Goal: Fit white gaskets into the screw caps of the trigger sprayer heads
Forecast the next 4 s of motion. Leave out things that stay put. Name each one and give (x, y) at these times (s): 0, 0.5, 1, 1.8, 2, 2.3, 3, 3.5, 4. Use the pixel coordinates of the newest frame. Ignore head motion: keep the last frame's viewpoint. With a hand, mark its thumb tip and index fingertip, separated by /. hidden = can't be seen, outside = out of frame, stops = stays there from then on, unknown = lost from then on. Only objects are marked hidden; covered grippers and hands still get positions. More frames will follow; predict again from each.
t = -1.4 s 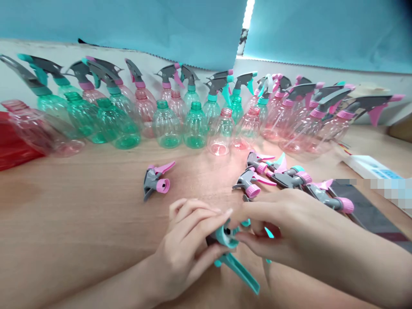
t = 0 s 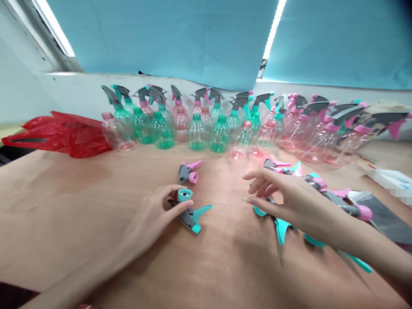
teal and grey trigger sprayer head: (187, 213) (191, 203) (188, 200) (184, 194) stops
teal and grey trigger sprayer head: (274, 215) (274, 215) (274, 215) (265, 208) (256, 209) (248, 211) (248, 216) stops
white ring gasket: hidden hidden (263, 204) (263, 196) (257, 196) (248, 198) (252, 200) hidden hidden
left hand: (191, 201)/(187, 191) (195, 198)/(204, 192) (226, 199)/(231, 188) (266, 205)/(265, 192) (258, 204)/(259, 190) (250, 206)/(250, 193) (249, 206)/(253, 195) (246, 207)/(252, 194) (246, 207)/(253, 196)
right hand: (252, 199)/(246, 185) (250, 200)/(245, 189) (271, 189)/(266, 181) (280, 203)/(282, 202) (266, 208)/(261, 208) (268, 210)/(268, 212) (259, 204)/(261, 200) (256, 207)/(262, 193) (260, 208)/(263, 200)

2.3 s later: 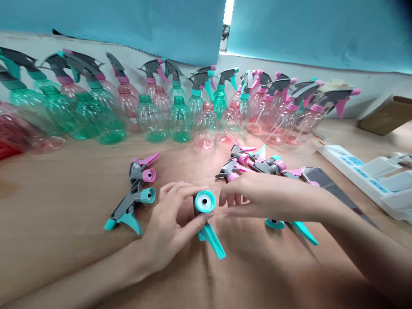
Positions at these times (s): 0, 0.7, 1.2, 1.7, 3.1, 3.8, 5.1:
teal and grey trigger sprayer head: (205, 216) (205, 222) (206, 222) (205, 222) (206, 226) (203, 228) (207, 222)
left hand: (206, 211)/(206, 195) (206, 212)/(210, 198) (202, 213)/(208, 196) (202, 213)/(209, 199) (208, 218)/(209, 202) (204, 216)/(209, 203) (212, 219)/(207, 199)
right hand: (225, 214)/(226, 214) (214, 209)/(217, 204) (210, 215)/(216, 197) (215, 214)/(217, 205) (215, 216)/(220, 207) (213, 214)/(219, 205) (212, 201)/(210, 204)

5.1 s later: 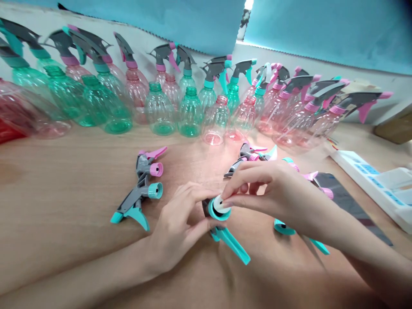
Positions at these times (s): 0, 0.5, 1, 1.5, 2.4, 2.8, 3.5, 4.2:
teal and grey trigger sprayer head: (218, 223) (219, 223) (218, 223) (219, 229) (217, 228) (201, 258) (116, 253) (129, 230)
pink and grey trigger sprayer head: (236, 169) (236, 169) (236, 169) (236, 169) (236, 169) (236, 169) (236, 169) (250, 177)
white ring gasket: (221, 204) (220, 208) (219, 207) (221, 208) (222, 209) (210, 226) hidden hidden
left hand: (224, 220)/(220, 199) (225, 220)/(222, 200) (224, 219)/(221, 201) (223, 220)/(222, 209) (226, 220)/(225, 200) (212, 239)/(217, 213) (132, 233)/(153, 216) (237, 186)/(250, 184)
right hand: (227, 202)/(225, 206) (240, 205)/(231, 204) (231, 218)/(218, 180) (234, 217)/(213, 177) (237, 212)/(217, 189) (238, 227)/(227, 204) (247, 226)/(240, 202) (293, 189)/(275, 169)

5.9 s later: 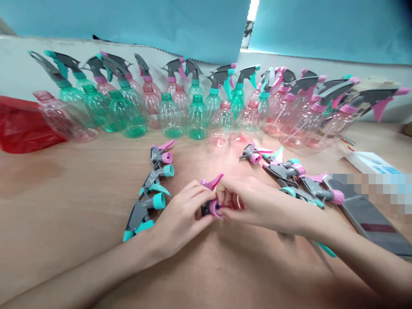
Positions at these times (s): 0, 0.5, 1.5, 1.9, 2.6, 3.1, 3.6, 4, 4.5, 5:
pink and grey trigger sprayer head: (210, 198) (211, 200) (210, 198) (205, 195) (204, 193) (206, 198) (210, 201) (213, 201) (202, 180) (207, 190)
white ring gasket: hidden hidden (219, 205) (214, 200) (215, 201) (216, 208) (221, 214) (223, 211) (226, 207) (215, 199)
left hand: (216, 211)/(218, 209) (217, 213)/(220, 208) (220, 213)/(221, 199) (216, 207)/(218, 191) (217, 206)/(219, 194) (212, 208)/(221, 198) (216, 215)/(222, 209) (215, 215)/(222, 211) (214, 197)/(214, 185) (216, 204)/(220, 193)
right hand: (222, 212)/(226, 208) (220, 216)/(230, 205) (224, 206)/(227, 208) (225, 206)/(225, 223) (223, 204)/(212, 209) (220, 210)/(219, 217) (228, 215)/(228, 216) (230, 217)/(226, 223) (235, 208)/(232, 212) (226, 210)/(217, 210)

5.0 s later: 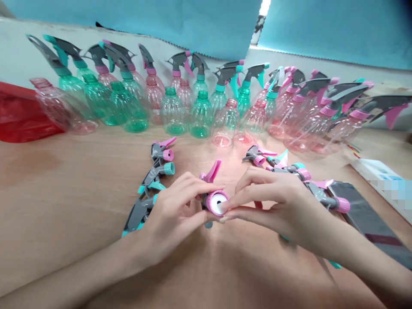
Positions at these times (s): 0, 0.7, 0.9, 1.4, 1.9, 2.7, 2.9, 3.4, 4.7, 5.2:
pink and grey trigger sprayer head: (211, 194) (210, 198) (209, 198) (213, 203) (208, 197) (161, 177) (120, 184) (109, 202) (126, 189) (126, 189)
pink and grey trigger sprayer head: (256, 155) (256, 155) (256, 155) (256, 155) (256, 155) (256, 155) (256, 155) (256, 155) (240, 172) (232, 193)
white ring gasket: (218, 203) (219, 206) (219, 206) (220, 211) (218, 205) (170, 181) (128, 186) hidden hidden hidden
left hand: (219, 208)/(224, 196) (217, 211)/(224, 196) (216, 212)/(223, 197) (218, 215)/(225, 205) (216, 211)/(223, 195) (169, 188)/(177, 165) (124, 189)/(142, 181) (121, 192)/(142, 180) (243, 181)/(246, 177) (239, 203)/(244, 191)
right hand: (229, 215)/(221, 215) (235, 210)/(228, 210) (234, 211)/(229, 208) (229, 215)/(224, 215) (234, 209)/(223, 210) (226, 217)/(212, 209) (224, 211)/(213, 204) (241, 212)/(237, 214) (267, 194)/(269, 190) (259, 196)/(256, 187)

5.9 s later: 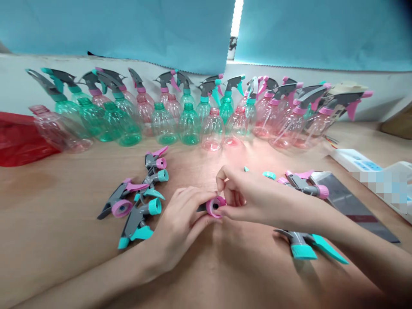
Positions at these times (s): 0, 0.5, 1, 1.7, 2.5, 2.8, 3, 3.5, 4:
pink and grey trigger sprayer head: (211, 206) (210, 204) (208, 204) (211, 209) (208, 204) (207, 202) (205, 199) (203, 198) (206, 207)
left hand: (212, 213)/(217, 200) (207, 209)/(215, 200) (208, 208)/(213, 202) (214, 214)/(218, 206) (209, 209)/(215, 201) (209, 208)/(214, 199) (208, 204)/(212, 194) (208, 203)/(210, 190) (210, 212)/(215, 200)
right hand: (223, 211)/(224, 198) (217, 215)/(221, 197) (222, 212)/(224, 200) (225, 215)/(215, 204) (232, 206)/(231, 208) (230, 204)/(227, 207) (227, 200)/(227, 203) (232, 211)/(229, 209) (223, 205)/(219, 209)

